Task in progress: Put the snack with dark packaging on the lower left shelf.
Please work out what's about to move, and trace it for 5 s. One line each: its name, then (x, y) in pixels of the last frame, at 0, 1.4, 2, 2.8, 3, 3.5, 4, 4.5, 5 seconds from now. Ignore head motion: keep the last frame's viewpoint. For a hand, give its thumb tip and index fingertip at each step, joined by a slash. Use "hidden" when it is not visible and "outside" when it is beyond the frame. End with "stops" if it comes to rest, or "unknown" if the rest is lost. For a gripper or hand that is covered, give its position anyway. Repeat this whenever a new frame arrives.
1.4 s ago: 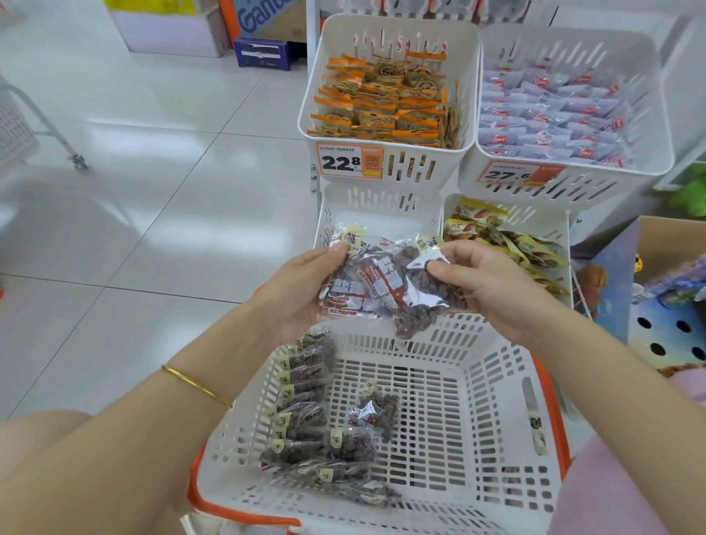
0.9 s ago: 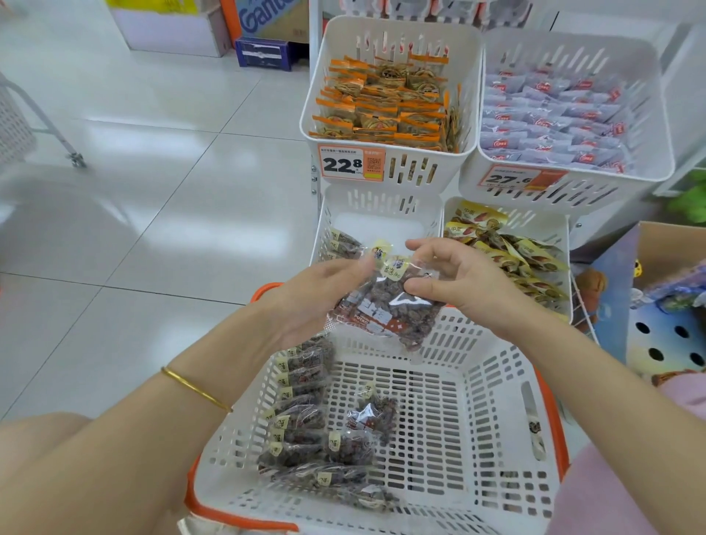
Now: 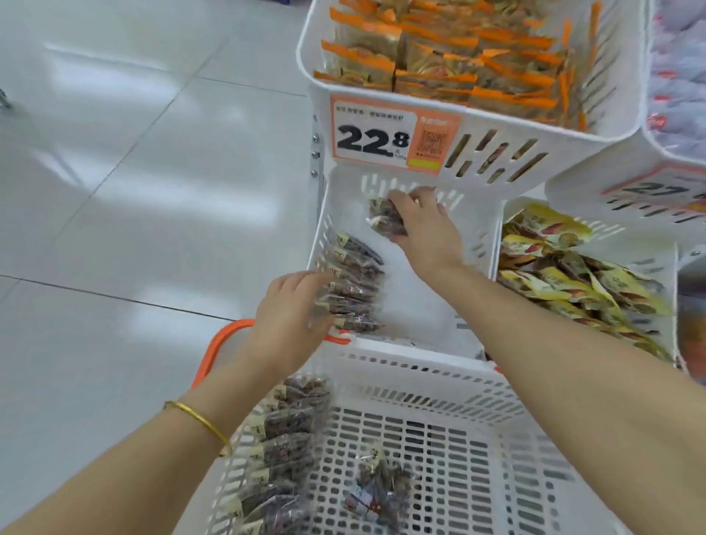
clear packets of dark snacks: (386, 216) (361, 220) stops
clear packet of dark snacks: (378, 488) (378, 488) (347, 523) (551, 534) (547, 428) (543, 420) outside outside (488, 522)
clear packet of dark snacks: outside outside outside outside outside (351, 383) (367, 412) (398, 465) (457, 501)
left hand: (331, 303)/(333, 264) (302, 390)/(316, 355) (314, 456)/(337, 420) outside/(449, 529) (446, 528)/(390, 505) (339, 395)/(320, 371) (352, 389)/(343, 390) (367, 337)/(424, 374) outside/(443, 385)
right hand: (400, 232)/(398, 198) (387, 421)/(377, 409) outside/(344, 498) outside/(506, 456) (582, 412)/(539, 404) (596, 396)/(563, 374) outside/(650, 515) outside/(504, 373) outside/(469, 364)

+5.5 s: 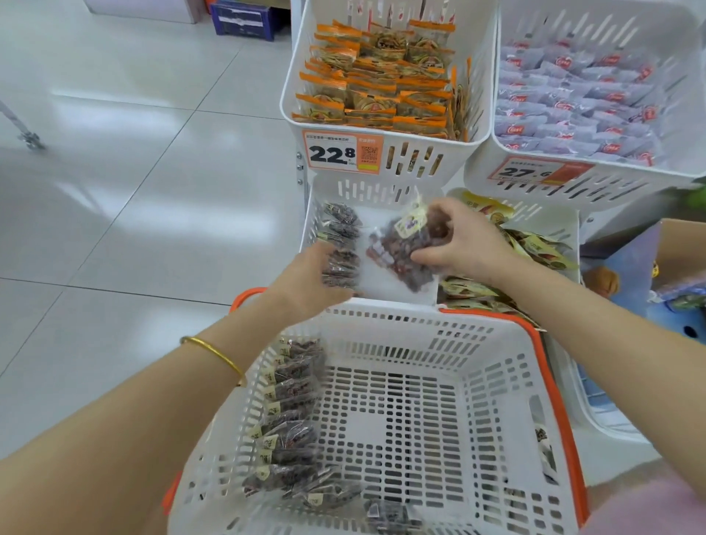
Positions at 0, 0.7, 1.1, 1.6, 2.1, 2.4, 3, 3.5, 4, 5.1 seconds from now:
clear packet of dark snacks: (408, 245) (378, 288) stops
clear packet of dark snacks: (402, 254) (378, 295) (377, 295) (385, 294) stops
clear packets of dark snacks: (298, 353) (298, 353) (298, 353) (298, 353) (299, 353) (300, 352) (342, 336) (391, 229) (376, 261) (382, 261)
left hand: (355, 290)/(338, 244) (324, 304)/(327, 270) (312, 303)/(319, 272) (263, 361)/(276, 337) (260, 349)/(273, 332) (258, 347)/(272, 331) (343, 347)/(333, 325) (352, 265)/(342, 232) (348, 287)/(342, 259) (254, 371)/(261, 345)
right hand: (409, 255)/(421, 213) (386, 302)/(383, 277) (392, 291)/(385, 273) (321, 381)/(305, 369) (302, 384)/(301, 357) (300, 379)/(302, 370) (376, 319)/(369, 313) (401, 240)/(404, 217) (392, 261)/(383, 250) (327, 359)/(309, 329)

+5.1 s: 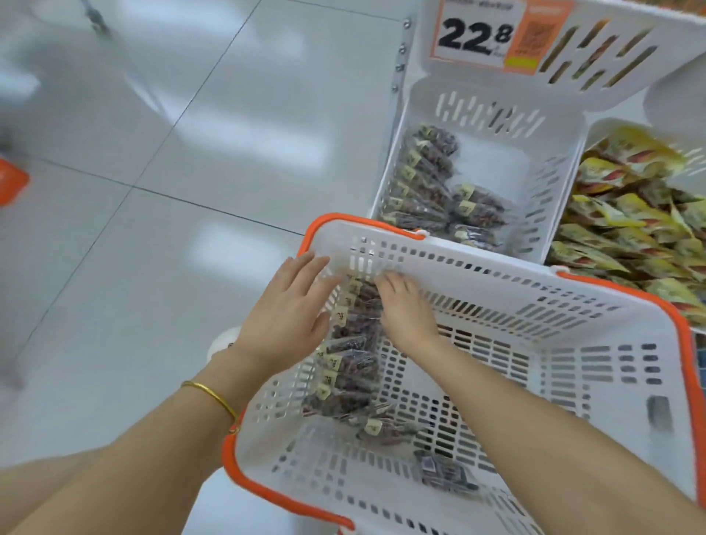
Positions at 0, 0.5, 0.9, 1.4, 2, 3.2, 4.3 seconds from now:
clear packets of dark snacks: (360, 296) (363, 302) (372, 301) (424, 275) (508, 263) (473, 175) (480, 178)
clear packets of dark snacks: (353, 329) (353, 329) (353, 329) (353, 329) (353, 329) (353, 329) (373, 314)
left hand: (322, 311)/(330, 284) (329, 318)/(331, 282) (344, 313)/(338, 270) (422, 302)/(404, 214) (490, 273)/(485, 238) (447, 215)/(445, 175) (334, 295)/(335, 268)
right hand: (393, 308)/(377, 273) (390, 302)/(384, 295) (389, 293)/(394, 301) (464, 258)/(458, 261) (581, 217)/(547, 199) (490, 182)/(483, 160) (380, 316)/(399, 289)

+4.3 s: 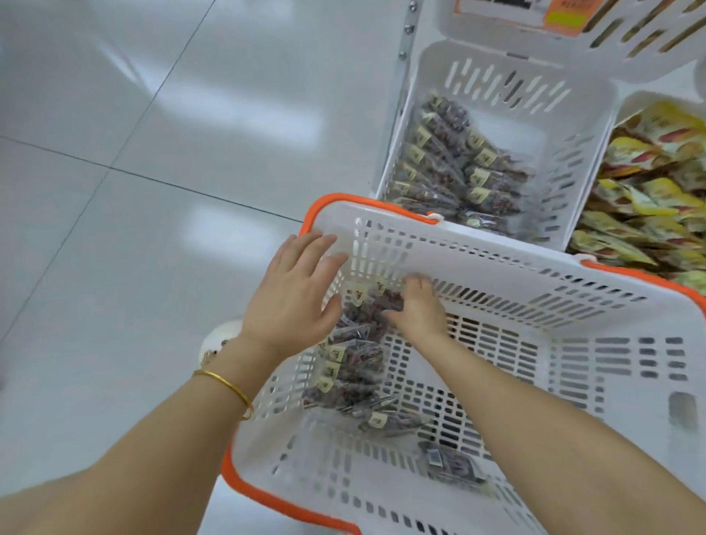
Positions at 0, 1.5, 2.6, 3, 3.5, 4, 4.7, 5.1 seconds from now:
clear packets of dark snacks: (375, 306) (560, 128) (490, 127) (497, 135) stops
clear packets of dark snacks: (353, 355) (353, 355) (353, 355) (353, 355) (353, 355) (366, 350) (510, 264) (524, 126)
left hand: (336, 294)/(337, 263) (472, 161)/(473, 109) (455, 149)/(453, 103) (366, 283)/(365, 253) (315, 345)/(318, 310) (316, 347)/(318, 310) (489, 286)/(482, 235) (461, 159)/(458, 100)
right hand: (383, 310)/(404, 281) (604, 172)/(611, 128) (504, 131)/(511, 101) (466, 305)/(447, 285) (376, 337)/(352, 292) (375, 348)/(368, 330) (502, 315)/(509, 213) (531, 171)/(546, 108)

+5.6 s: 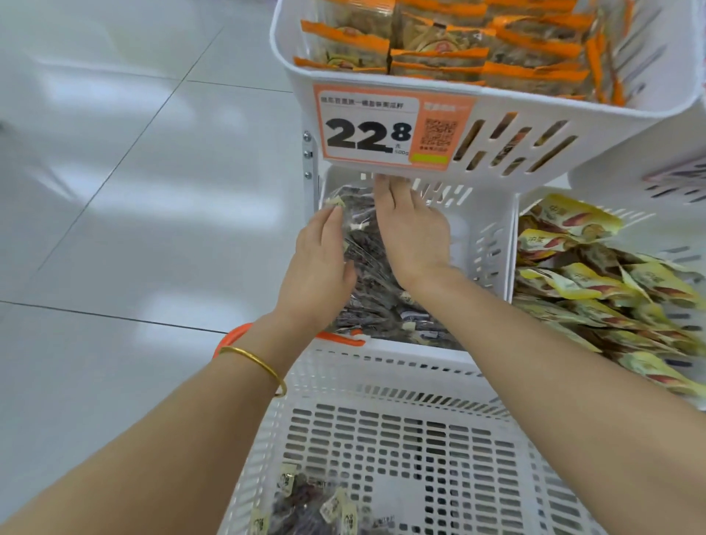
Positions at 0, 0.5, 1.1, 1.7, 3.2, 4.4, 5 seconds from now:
clear packets of dark snacks: (436, 233) (450, 225) (417, 206) (426, 211) stops
clear packets of dark snacks: (336, 516) (336, 516) (336, 516) (336, 516) (331, 514) (450, 381) (488, 248)
left hand: (347, 256)/(336, 199) (352, 244)/(367, 187) (374, 247)/(365, 200) (358, 268)/(348, 225) outside/(257, 479) (472, 440)/(440, 393) (471, 244)/(458, 226)
right hand: (402, 228)/(390, 175) (486, 233)/(476, 192) (454, 216)/(433, 188) (454, 237)/(453, 196) outside/(337, 529) (525, 446)/(536, 371) (525, 267)/(570, 249)

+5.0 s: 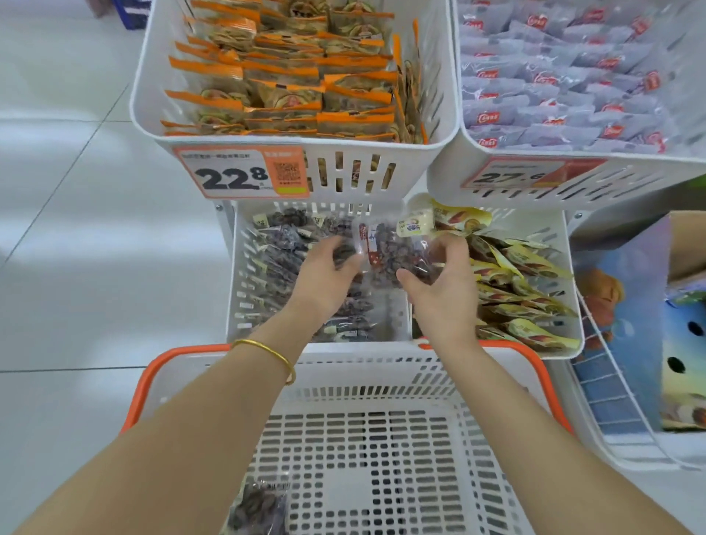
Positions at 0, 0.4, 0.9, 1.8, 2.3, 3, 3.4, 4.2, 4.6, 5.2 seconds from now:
clear packets of dark snacks: (395, 249) (398, 270) (415, 291) (422, 299) (414, 302) (396, 295) (391, 296) (387, 299) (415, 289) (421, 288)
left hand: (361, 251)/(353, 236) (346, 303)/(367, 286) (344, 316)/(375, 316) (365, 327)/(380, 324) (360, 328)/(371, 313) (332, 309)/(351, 284) (326, 300)/(349, 283) (327, 300)/(349, 277) (331, 308)/(350, 277) (400, 313)/(385, 285)
right hand: (401, 264)/(428, 245) (401, 281)/(426, 279) (414, 305)/(446, 306) (423, 311)/(458, 314) (419, 311)/(453, 312) (400, 311)/(431, 266) (397, 309)/(431, 266) (391, 293)/(427, 292) (417, 291)/(441, 286) (415, 298)/(436, 288)

